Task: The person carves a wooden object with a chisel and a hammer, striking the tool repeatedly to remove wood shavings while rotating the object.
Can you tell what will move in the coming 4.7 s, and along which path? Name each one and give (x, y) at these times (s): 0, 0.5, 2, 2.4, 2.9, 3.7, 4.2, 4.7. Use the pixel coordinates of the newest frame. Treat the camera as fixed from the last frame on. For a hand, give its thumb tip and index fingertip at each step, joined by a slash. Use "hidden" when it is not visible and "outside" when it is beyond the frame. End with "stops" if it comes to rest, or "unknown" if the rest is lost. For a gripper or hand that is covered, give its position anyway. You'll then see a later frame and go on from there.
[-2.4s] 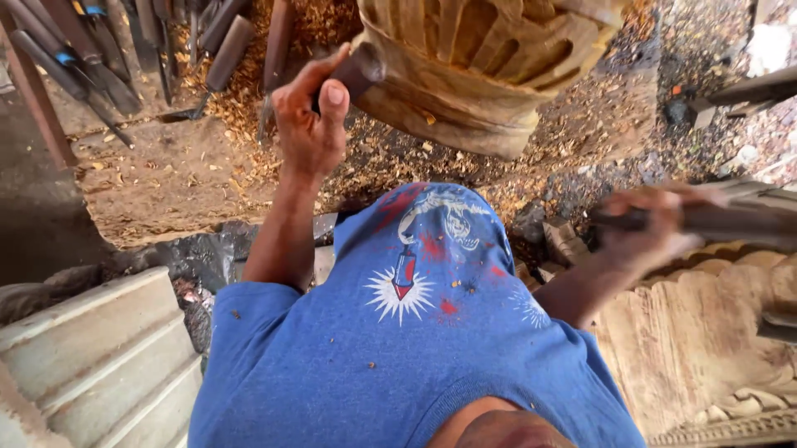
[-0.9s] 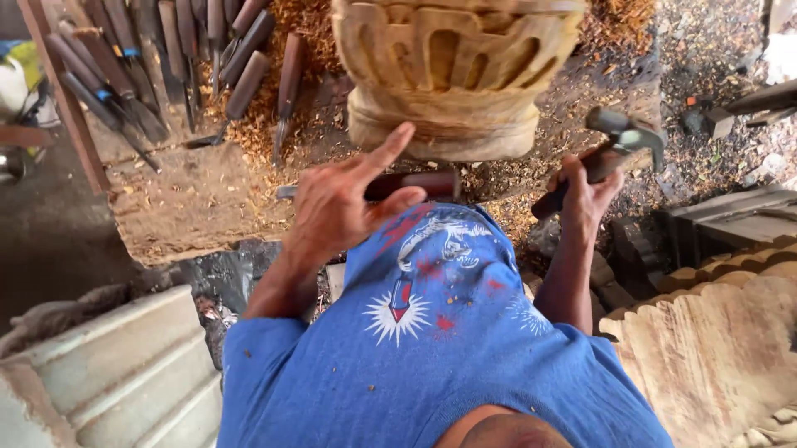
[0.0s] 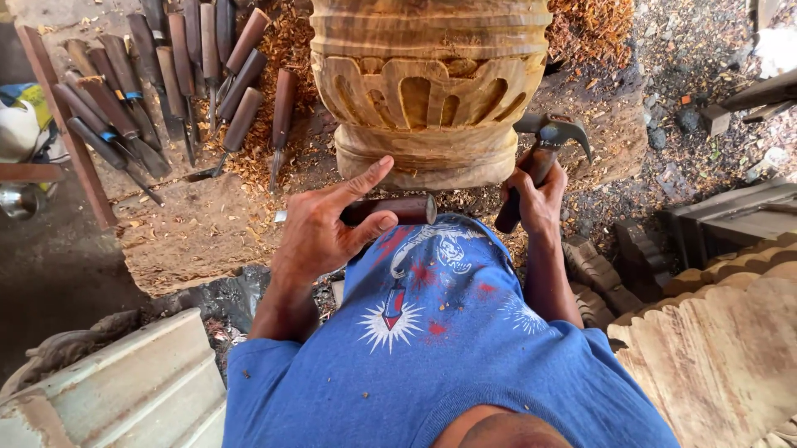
wooden-handled chisel: (367, 212) (528, 246) (519, 255) (532, 217) (544, 222) (535, 223) (515, 217) (472, 266)
claw hammer: (538, 162) (568, 177) (666, 251) (726, 259) (668, 243) (658, 256) (706, 264) (553, 188)
left hand: (397, 222)/(385, 160) (518, 248)/(556, 246) (526, 297)/(509, 236) (555, 257)/(536, 196) (561, 256)/(530, 206) (558, 261)/(525, 209) (542, 253)/(507, 202) (492, 305)/(483, 236)
right hand: (514, 170)/(519, 166) (533, 180)/(551, 166) (640, 212)/(672, 224) (713, 228)/(742, 230) (678, 225)/(694, 234) (636, 230)/(654, 231) (664, 229)/(685, 227) (523, 180)/(542, 173)

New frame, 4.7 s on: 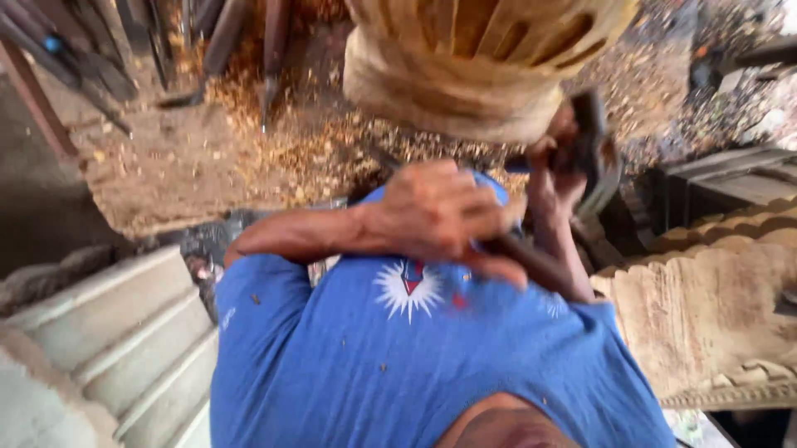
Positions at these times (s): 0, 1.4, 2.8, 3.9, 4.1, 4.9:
wooden-handled chisel: (498, 240) (610, 179) (416, 172) (569, 195) (581, 183) (553, 178)
claw hammer: (570, 152) (757, 215) (675, 199) (688, 215) (767, 250) (693, 229)
left hand: (515, 284)/(515, 207) (629, 218)/(621, 153) (455, 198)/(418, 108) (591, 240)/(565, 173) (610, 229)/(577, 167) (593, 215)/(552, 157)
right hand: (540, 139)/(561, 134) (742, 191)/(765, 192) (640, 174)/(673, 166) (681, 178)/(703, 183) (773, 202)/outside (704, 198)/(735, 208)

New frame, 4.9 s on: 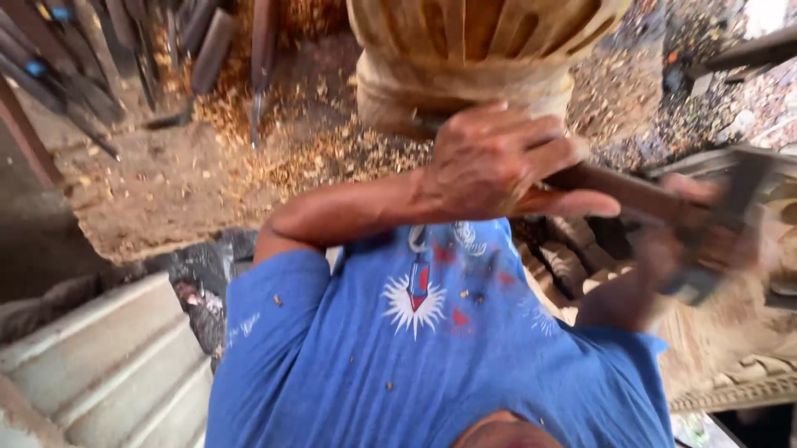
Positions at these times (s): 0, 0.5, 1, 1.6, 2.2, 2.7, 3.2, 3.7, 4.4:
wooden-handled chisel: (567, 175) (542, 181) (600, 189) (556, 192) (584, 186) (571, 186) (575, 195) (558, 208) (389, 174)
claw hammer: (697, 224) (640, 218) (764, 253) (679, 217) (696, 226) (713, 226) (755, 237) (744, 237) (619, 168)
left hand: (609, 215)/(566, 153) (580, 232)/(551, 162) (635, 232)/(619, 167) (591, 241)/(561, 176) (615, 226)/(581, 172) (608, 231)/(563, 170) (614, 244)/(578, 175) (592, 260)/(551, 192) (425, 191)/(373, 97)
right hand: (710, 192)/(741, 203) (686, 189)/(719, 199) (751, 212)/(749, 222) (716, 205)/(707, 214) (684, 208)/(675, 217) (715, 221)/(703, 230) (780, 253)/(763, 262) (728, 214)/(729, 225) (584, 155)/(604, 153)

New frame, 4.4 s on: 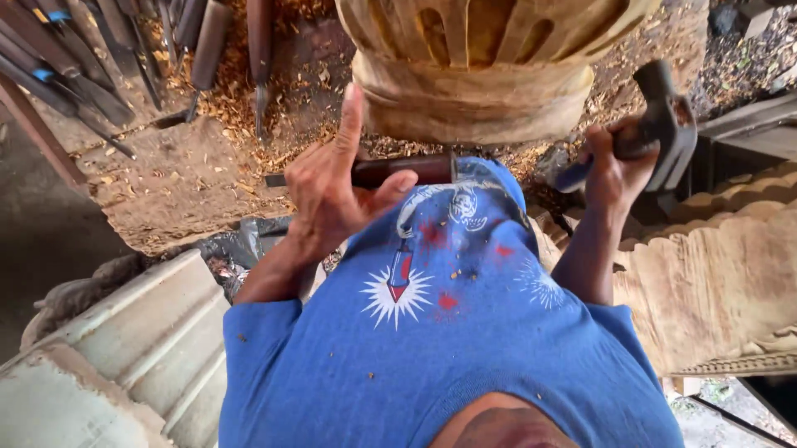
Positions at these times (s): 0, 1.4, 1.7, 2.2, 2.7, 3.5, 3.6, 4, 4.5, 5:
wooden-handled chisel: (380, 173) (391, 132) (399, 140) (396, 145) (595, 161) (646, 51) (645, 40) (658, 29) (652, 41) (654, 44)
claw hammer: (633, 141) (586, 24) outside (603, 26) (627, 51) outside (783, 110) (787, 63) (772, 75) (760, 83)
carved wooden urn-shaped piece: (486, 45) (456, 14) (490, 14) (466, 37) (429, 3) stops
left hand: (419, 187)/(356, 98) (388, 127)/(342, 79) (392, 136)/(364, 71) (385, 159)/(351, 96) (588, 192)/(592, 139) (672, 72)/(668, 9) (677, 65)/outside (674, 61)/outside (677, 71)/outside (677, 75)/outside
right hand: (594, 130)/(616, 126) (529, 37)/(582, 8) (584, 30)/outside (549, 62)/(560, 37) (596, 42)/(604, 44) (795, 86)/(791, 89) outside (743, 43)/(773, 22) outside outside

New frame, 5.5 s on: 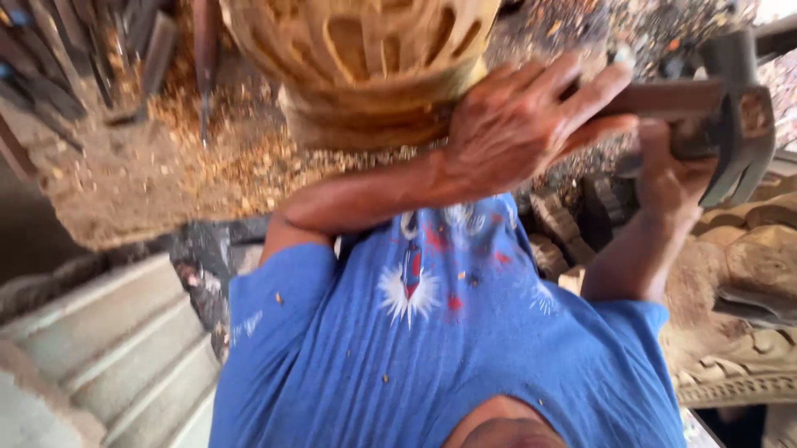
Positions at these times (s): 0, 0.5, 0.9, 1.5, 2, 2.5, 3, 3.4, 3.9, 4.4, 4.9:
wooden-handled chisel: (610, 101) (619, 98) (609, 109) (601, 171) (610, 124) (607, 117) (604, 146) (585, 141) (599, 139) (598, 161) (592, 226)
claw hammer: (704, 134) (705, 136) (708, 143) (666, 142) (702, 158) (737, 143) (729, 196) (708, 176) (688, 179) (688, 204) (693, 213)
left hand: (631, 129)/(630, 64) (635, 135)/(638, 63) (625, 147)/(625, 77) (627, 204)/(640, 147) (631, 151)/(634, 89) (624, 152)/(620, 88) (628, 184)/(638, 113) (612, 172)/(608, 103) (624, 178)/(627, 116) (614, 196)/(620, 135) (597, 255)/(617, 202)
right hand: (674, 114)/(748, 97) (671, 132)/(732, 114) (691, 121)/(749, 111) (631, 124)/(657, 119) (702, 143)/(714, 140) (680, 128)/(740, 118) (719, 153)/(737, 163) (737, 151)/(761, 155) (679, 166)/(717, 154) (697, 190)/(757, 191) (645, 184)/(673, 194)

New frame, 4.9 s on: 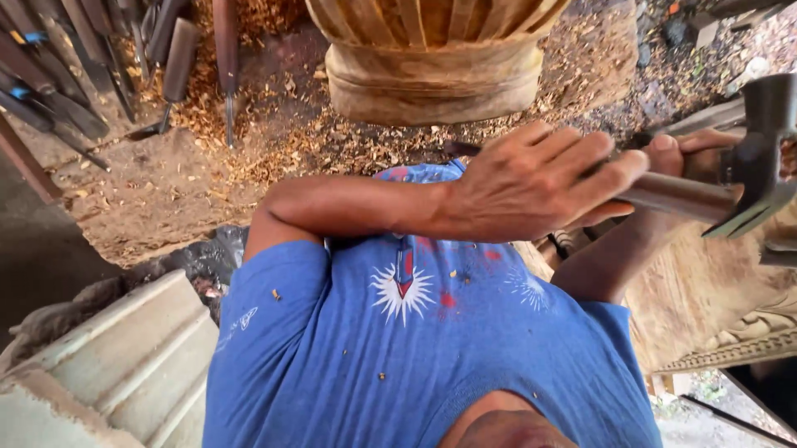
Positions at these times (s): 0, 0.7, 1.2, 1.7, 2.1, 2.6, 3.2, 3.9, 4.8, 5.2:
wooden-handled chisel: (610, 182) (639, 104) (642, 100) (617, 106) (604, 106) (590, 176) (653, 109) (629, 115) (600, 126) (601, 124)
claw hammer: (720, 164) (731, 165) (739, 157) (741, 156) (736, 152) (702, 142) (749, 173) (735, 173) (767, 186) (693, 169)
left hand: (619, 211)/(633, 154) (659, 142)/(670, 69) (656, 133)/(664, 64) (644, 144)/(643, 74) (642, 137)/(641, 69) (619, 205)/(630, 152) (670, 146)/(688, 74) (658, 160)/(674, 86) (629, 162)/(625, 96) (629, 174)/(627, 105)
right hand: (665, 142)/(696, 148) (699, 150)/(713, 145) (727, 135)/(754, 118) (750, 133)/(765, 135) (761, 123)/(766, 122) (654, 138)/(685, 136) (769, 153)/(760, 164) (693, 138)/(757, 140) (744, 146)/(763, 153) (646, 153)/(715, 137)

